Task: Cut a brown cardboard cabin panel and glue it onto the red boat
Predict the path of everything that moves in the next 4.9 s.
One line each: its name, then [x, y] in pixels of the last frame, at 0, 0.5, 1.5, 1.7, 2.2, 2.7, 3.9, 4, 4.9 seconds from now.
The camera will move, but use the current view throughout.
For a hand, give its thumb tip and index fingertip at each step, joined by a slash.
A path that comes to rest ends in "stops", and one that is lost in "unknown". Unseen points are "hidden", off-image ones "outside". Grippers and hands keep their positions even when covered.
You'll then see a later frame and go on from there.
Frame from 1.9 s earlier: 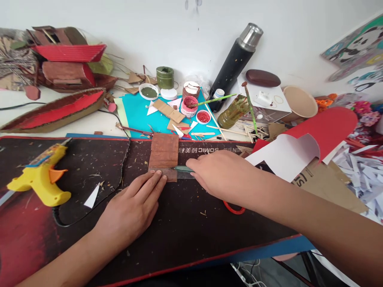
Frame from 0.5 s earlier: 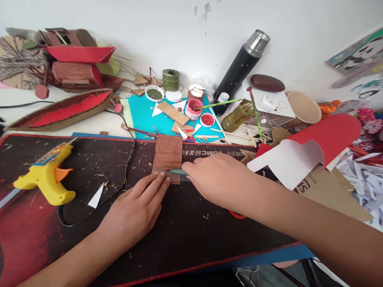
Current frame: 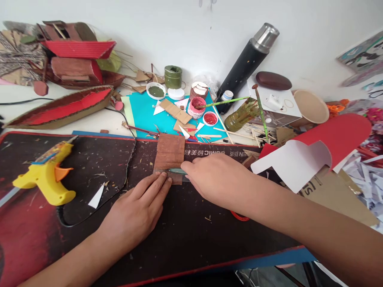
brown cardboard panel: [169, 158] [170, 158] [169, 158] [170, 157] [169, 157] [170, 157] [169, 168] [170, 169] [159, 172]
green craft knife: [179, 171] [176, 171] [180, 171] [179, 171] [173, 171] [182, 171] [197, 184] [198, 191] [193, 194]
clear plastic ruler: [177, 178] [178, 178] [178, 178] [178, 177] [177, 178] [180, 177] [178, 191] [175, 200] [167, 202]
left hand: [160, 198]/[171, 181] [160, 197]/[170, 180] [160, 196]/[170, 180] [160, 197]/[171, 180] [161, 197]/[170, 180] [161, 197]/[170, 180] [143, 165]/[173, 149] [151, 160]/[184, 152] [153, 187]/[158, 155]
right hand: [194, 172]/[193, 176] [192, 174]/[188, 177] [197, 172]/[193, 174] [194, 172]/[192, 175] [190, 175]/[185, 176] [200, 177]/[196, 177] [202, 192]/[200, 184] [201, 198]/[198, 189] [196, 201]/[193, 191]

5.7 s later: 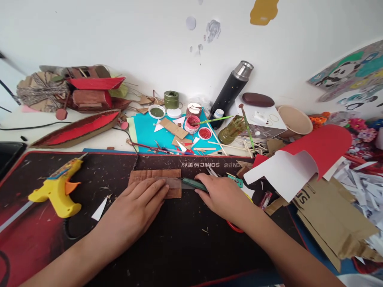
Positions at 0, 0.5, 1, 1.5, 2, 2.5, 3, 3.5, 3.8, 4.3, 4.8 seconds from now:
brown cardboard panel: [155, 181] [156, 181] [157, 184] [159, 192] [159, 190] stops
green craft knife: [194, 184] [192, 194] [195, 190] [197, 190] [184, 189] stops
clear plastic ruler: [174, 183] [170, 196] [171, 201] stops
left hand: [159, 202]/[169, 189] [154, 200]/[163, 188] [157, 203]/[158, 184] [164, 210]/[160, 189] [158, 213]/[168, 197] stops
right hand: [199, 190]/[200, 183] [193, 202]/[195, 197] [195, 198]/[193, 195] [198, 198]/[191, 187] [187, 196]/[183, 189] stops

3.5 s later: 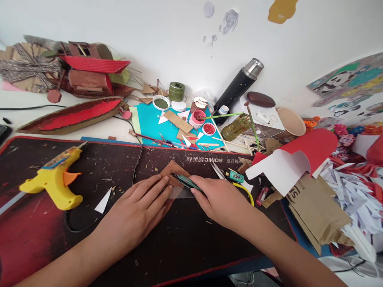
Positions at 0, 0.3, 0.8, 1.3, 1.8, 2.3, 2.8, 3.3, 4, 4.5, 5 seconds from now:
green craft knife: [189, 183] [187, 182] [187, 182] [188, 182] [188, 181] [187, 182] [179, 180] [182, 181] [201, 188] [195, 200] [196, 199]
clear plastic ruler: [177, 193] [177, 193] [177, 193] [177, 193] [176, 192] [176, 192] [176, 192] [178, 193] [180, 194] [177, 202] [178, 205]
left hand: [165, 205]/[173, 189] [165, 205]/[173, 189] [164, 205]/[173, 189] [165, 205]/[174, 189] [164, 205]/[173, 189] [165, 206]/[175, 190] [164, 205]/[174, 189] [159, 207]/[172, 192] [172, 215]/[173, 189] [155, 198]/[166, 172] [149, 197]/[167, 172]
right hand: [194, 189]/[189, 182] [193, 189]/[188, 181] [193, 189]/[189, 183] [194, 189]/[191, 183] [194, 189]/[190, 183] [193, 190]/[191, 186] [197, 193]/[188, 182] [201, 194]/[192, 187] [202, 198]/[200, 187] [194, 215]/[198, 201] [199, 210]/[202, 202]

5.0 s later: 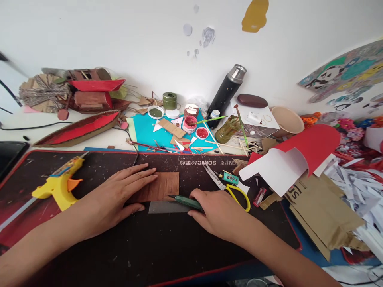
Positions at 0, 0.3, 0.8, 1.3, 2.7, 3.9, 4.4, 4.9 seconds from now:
green craft knife: [189, 202] [191, 203] [191, 187] [190, 186] [191, 184] stops
clear plastic ruler: [171, 207] [169, 212] [170, 191] [173, 189] stops
left hand: [143, 200]/[158, 175] [141, 199]/[158, 176] [150, 197]/[160, 187] [153, 208]/[170, 195] [157, 207]/[169, 192] stops
right hand: [192, 212]/[195, 204] [193, 216]/[196, 205] [195, 197]/[198, 190] [193, 194]/[196, 188] stops

